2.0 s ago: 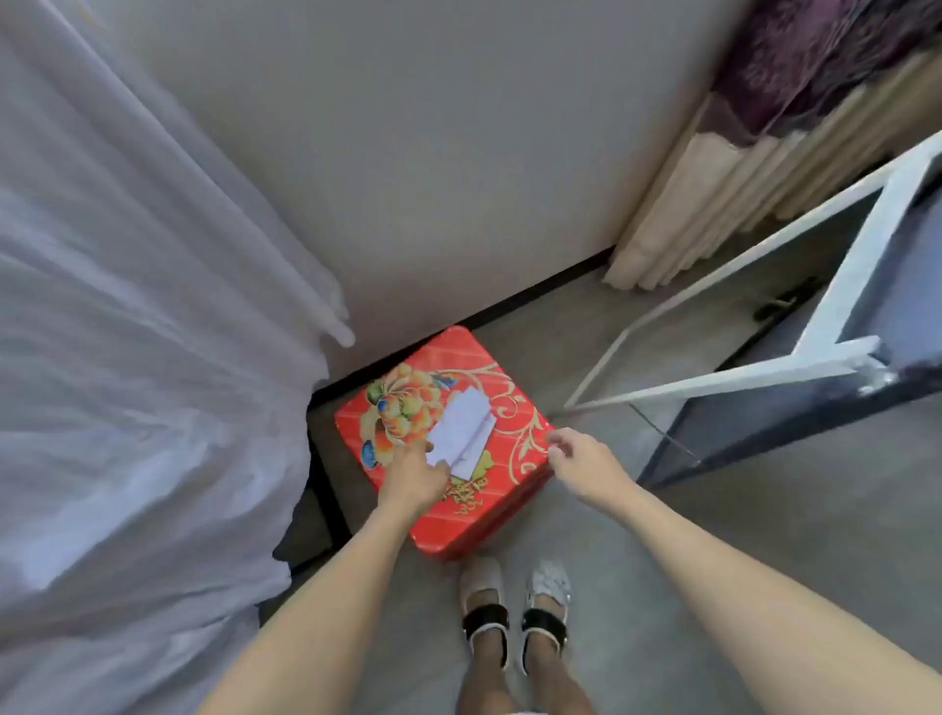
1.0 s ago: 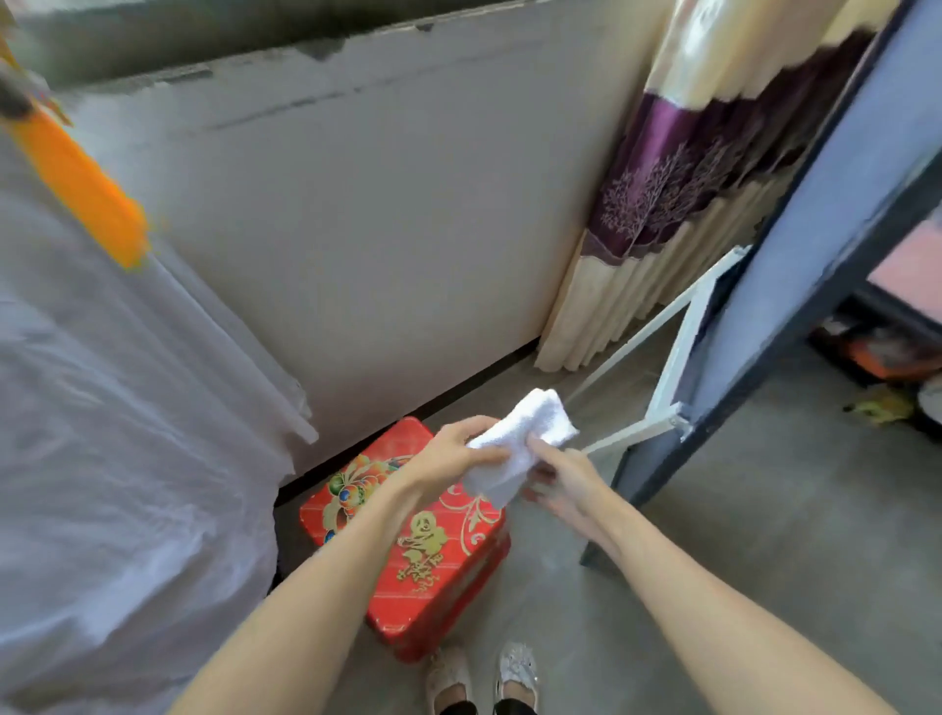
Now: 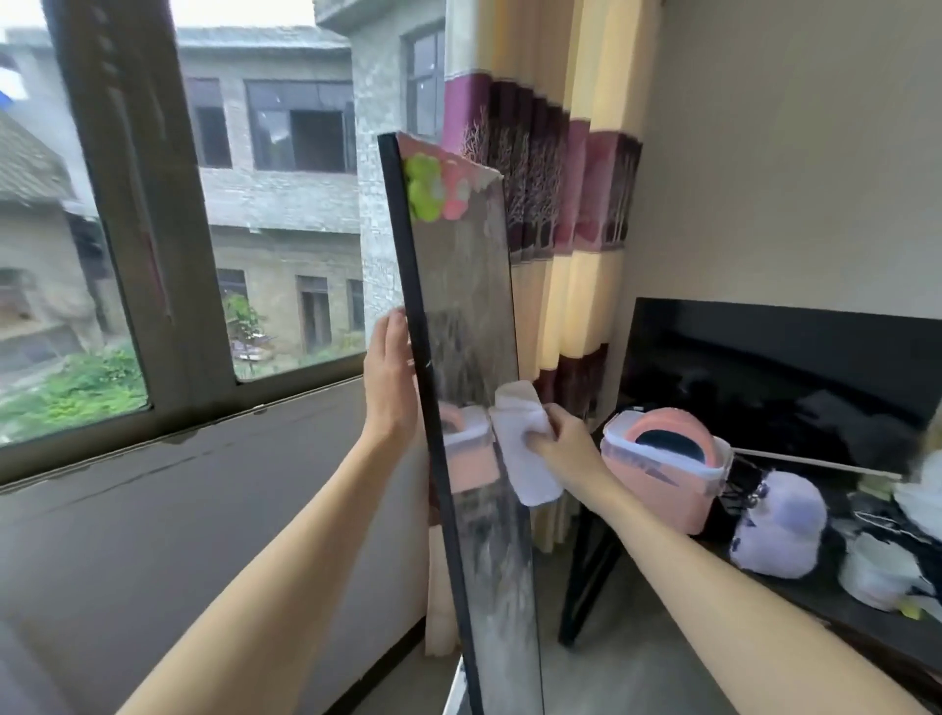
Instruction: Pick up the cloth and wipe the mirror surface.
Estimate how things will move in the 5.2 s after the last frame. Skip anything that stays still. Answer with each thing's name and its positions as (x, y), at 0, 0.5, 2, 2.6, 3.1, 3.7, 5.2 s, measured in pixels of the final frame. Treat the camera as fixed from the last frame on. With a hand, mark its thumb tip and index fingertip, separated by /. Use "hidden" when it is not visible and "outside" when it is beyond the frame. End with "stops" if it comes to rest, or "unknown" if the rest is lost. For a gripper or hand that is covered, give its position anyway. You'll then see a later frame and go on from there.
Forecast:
white cloth: (524, 445) (462, 217) (498, 331) (469, 254) (484, 263) (489, 344) (461, 349)
left hand: (402, 309)/(424, 311) (390, 167)/(396, 144) (397, 159)/(402, 146) (396, 140)/(409, 150) (397, 137)/(408, 149) (403, 127)/(421, 141) (451, 174)/(433, 166)
right hand: (526, 432)/(520, 421) (464, 224)/(467, 200) (503, 315)/(492, 296) (472, 258)/(463, 237) (498, 263)/(484, 243) (498, 321)/(476, 307) (480, 350)/(451, 337)

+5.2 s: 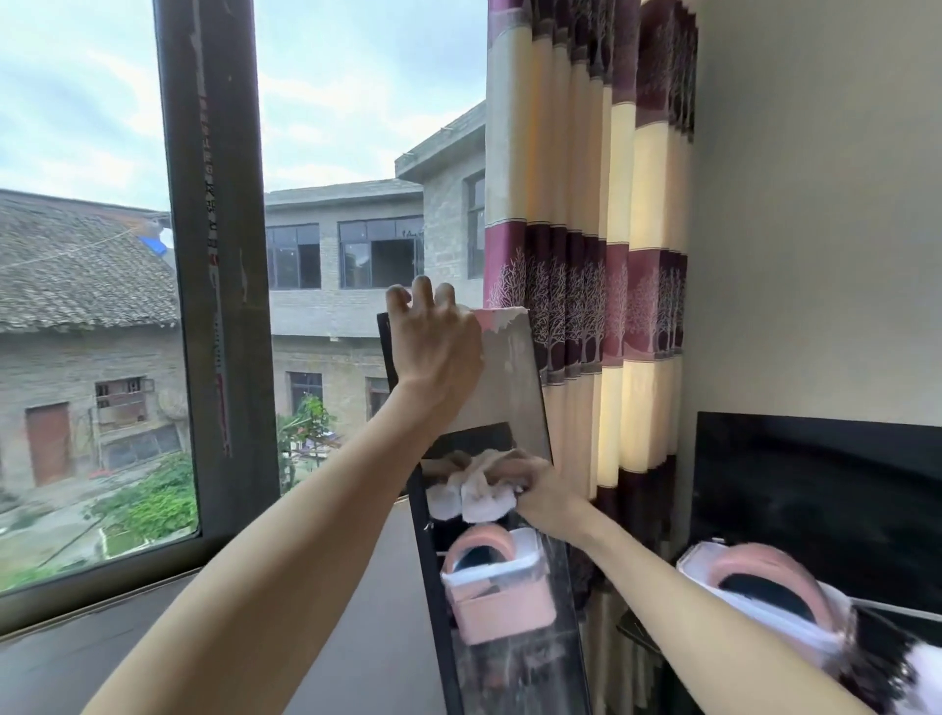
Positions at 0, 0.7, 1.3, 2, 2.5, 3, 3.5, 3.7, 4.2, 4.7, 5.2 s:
white cloth: (489, 488) (525, 363) (527, 494) (524, 499) (551, 401) (540, 336) (542, 425) (548, 350) (530, 396) (539, 339) (560, 451)
left hand: (467, 328)/(452, 319) (459, 328)/(454, 309) (477, 336)/(463, 317) (466, 339)/(457, 305) (477, 326)/(465, 310) (472, 307)/(469, 301) (478, 316)/(480, 313) (485, 315)/(471, 305) (475, 325)/(469, 331) (488, 352)/(474, 350) (492, 318)/(483, 312)
right hand: (506, 494)/(476, 478) (541, 349)/(530, 341) (543, 482)/(523, 473) (533, 497)/(514, 491) (568, 388)/(558, 389) (553, 328)/(551, 321) (551, 412)/(538, 404) (562, 348)/(554, 339) (546, 397)/(530, 381) (550, 336)/(544, 329) (576, 441)/(563, 435)

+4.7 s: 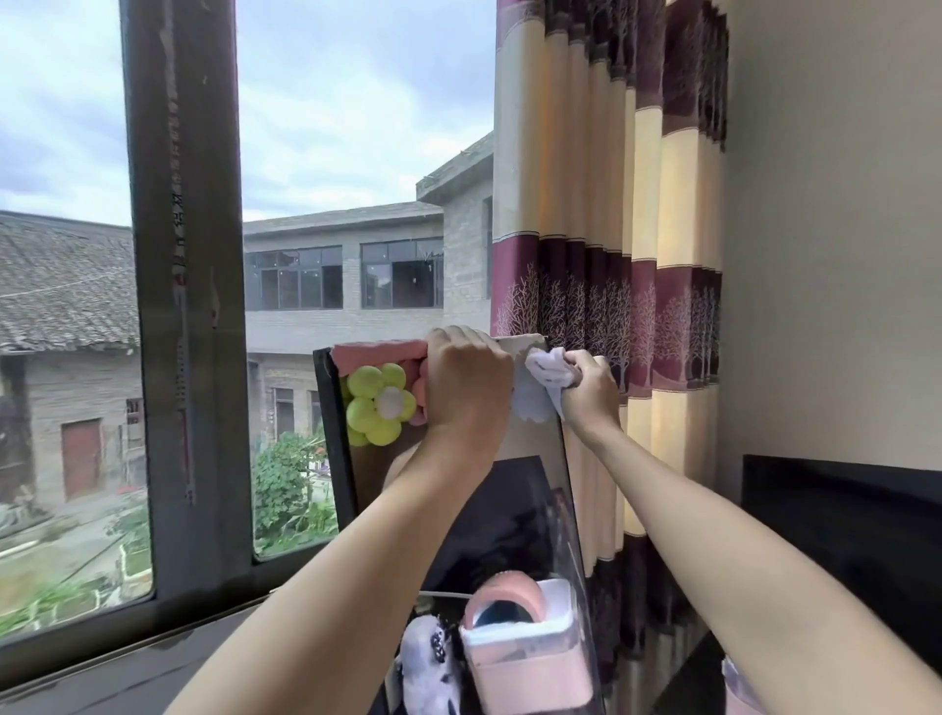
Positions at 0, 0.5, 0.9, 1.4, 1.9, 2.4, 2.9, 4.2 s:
white cloth: (552, 373) (579, 511) (527, 473) (590, 421) (549, 357) (572, 381) (592, 505) (552, 440)
left hand: (485, 392)/(467, 390) (487, 351)/(479, 342) (472, 365)/(465, 364) (478, 358)/(460, 326) (504, 344)/(476, 337) (520, 354)/(476, 343) (496, 349)/(479, 332) (497, 361)/(476, 331)
right hand: (566, 370)/(559, 360) (599, 501)/(582, 491) (539, 479)/(520, 463) (608, 419)/(598, 402) (567, 356)/(551, 351) (566, 354)/(555, 369) (594, 475)/(577, 461) (563, 405)/(560, 387)

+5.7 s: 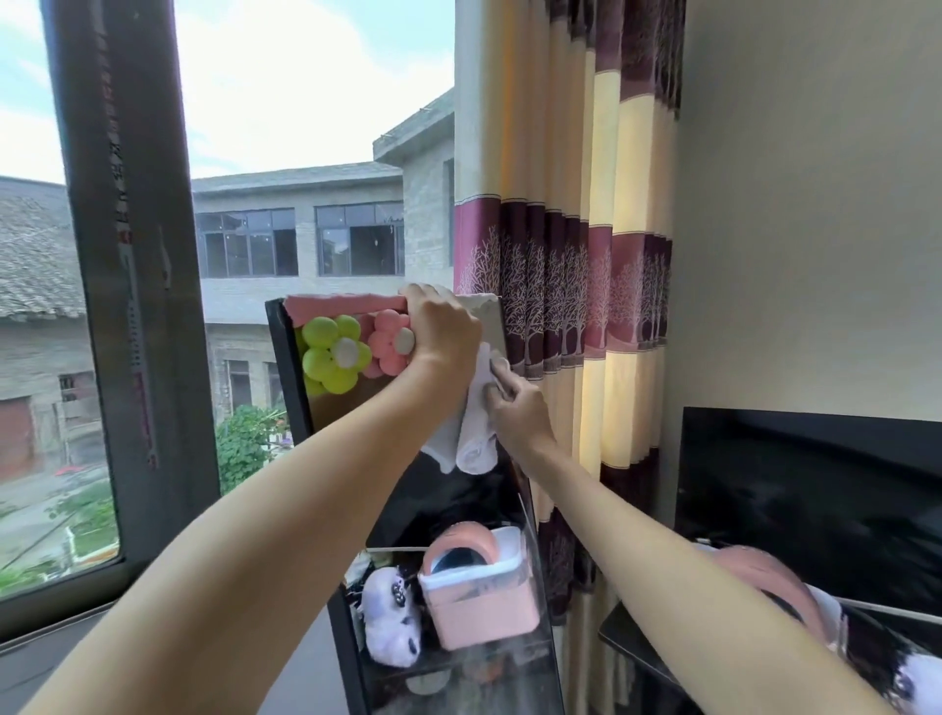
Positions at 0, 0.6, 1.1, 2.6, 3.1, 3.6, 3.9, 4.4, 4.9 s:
white cloth: (478, 416) (442, 429) (436, 470) outside (456, 705) outside (468, 677) (450, 565) (504, 637)
left hand: (447, 316)/(427, 287) (414, 325)/(391, 291) (368, 352)/(341, 323) (352, 632)/(388, 677) (390, 641)/(388, 640) (379, 642)/(368, 669) (369, 653)/(357, 683) (376, 655)/(369, 666) (368, 613)/(343, 538)
right hand: (488, 381)/(486, 363) (460, 385)/(454, 368) (455, 397)/(445, 444) outside (461, 680)/(475, 629) outside/(486, 664) (461, 676)/(463, 629) (445, 549)/(449, 515) (511, 631)/(518, 582)

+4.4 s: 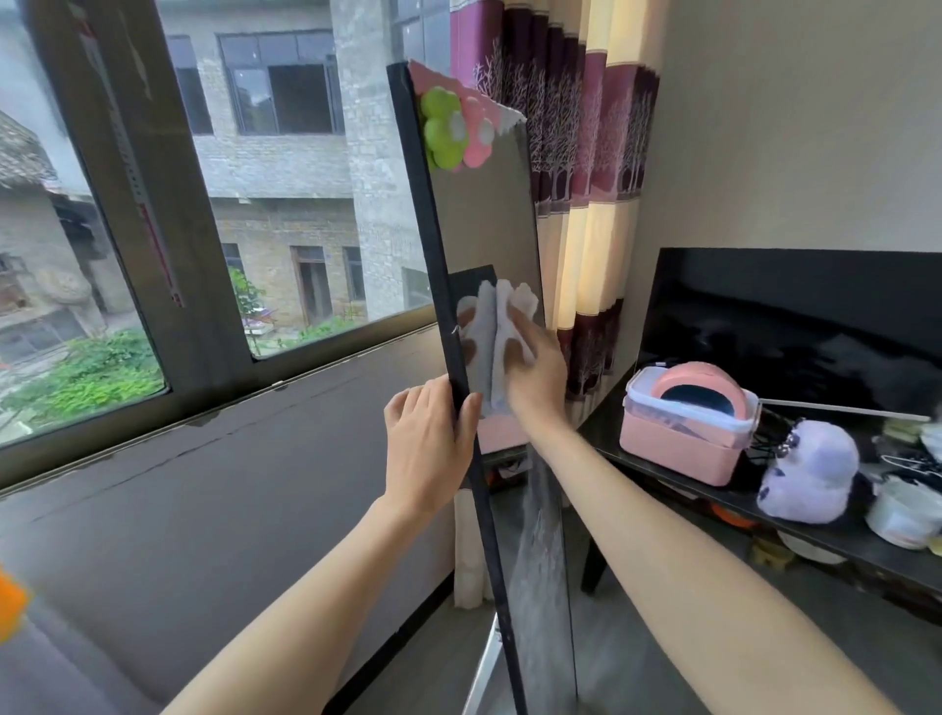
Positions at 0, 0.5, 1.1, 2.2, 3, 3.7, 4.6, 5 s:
white cloth: (509, 339) (538, 402) (542, 426) (612, 455) (618, 446) (586, 424) (661, 435) (634, 419)
left hand: (470, 391)/(458, 406) (463, 361)/(426, 316) (494, 375)/(498, 313) (580, 417)/(582, 406) (646, 396)/(597, 326) (585, 383)/(596, 376) (581, 373)/(568, 347) (656, 411)/(643, 392)
right hand: (507, 324)/(503, 303) (546, 395)/(546, 365) (551, 421)/(542, 426) (604, 415)/(604, 422) (667, 314)/(658, 326) (657, 421)/(648, 439) (669, 402)/(693, 415) (651, 366)/(650, 384)

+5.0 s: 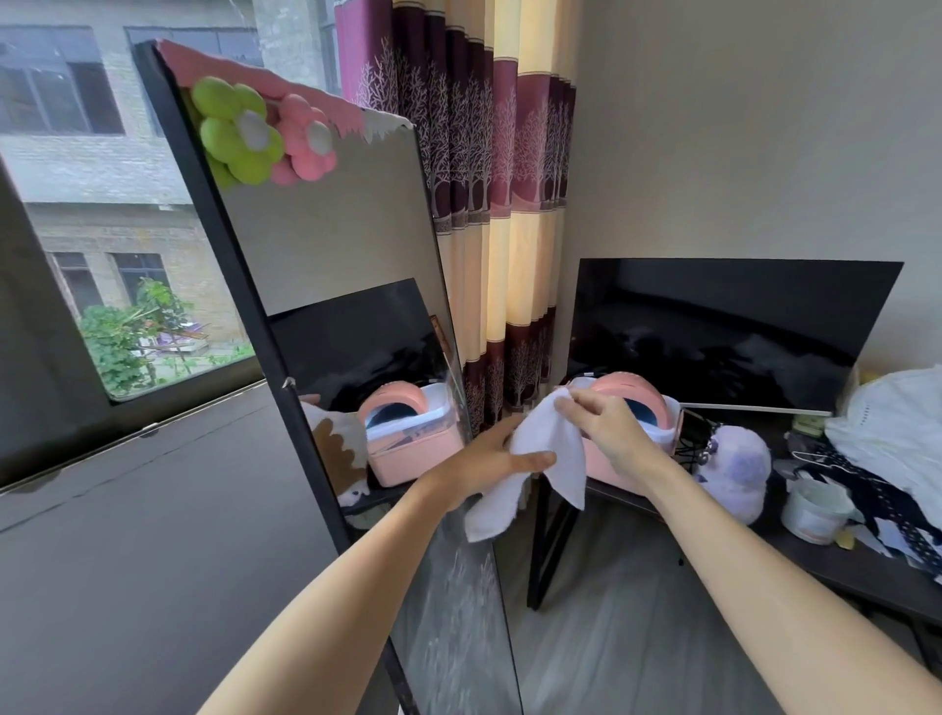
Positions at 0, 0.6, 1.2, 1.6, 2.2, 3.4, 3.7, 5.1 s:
white cloth: (536, 458) (499, 427) (470, 368) (398, 274) (406, 306) (432, 309) (457, 449) (477, 496)
left hand: (556, 451)/(546, 426) (486, 375)/(490, 383) (439, 374)/(440, 345) (375, 312)/(365, 259) (387, 342)/(374, 291) (415, 390)/(409, 349) (423, 400)/(412, 364) (436, 411)/(429, 383)
right hand: (552, 398)/(551, 419) (516, 402)/(516, 394) (500, 355)/(505, 345) (411, 274)/(396, 243) (419, 323)/(401, 274) (443, 319)/(434, 292) (464, 441)/(447, 435) (481, 475)/(476, 476)

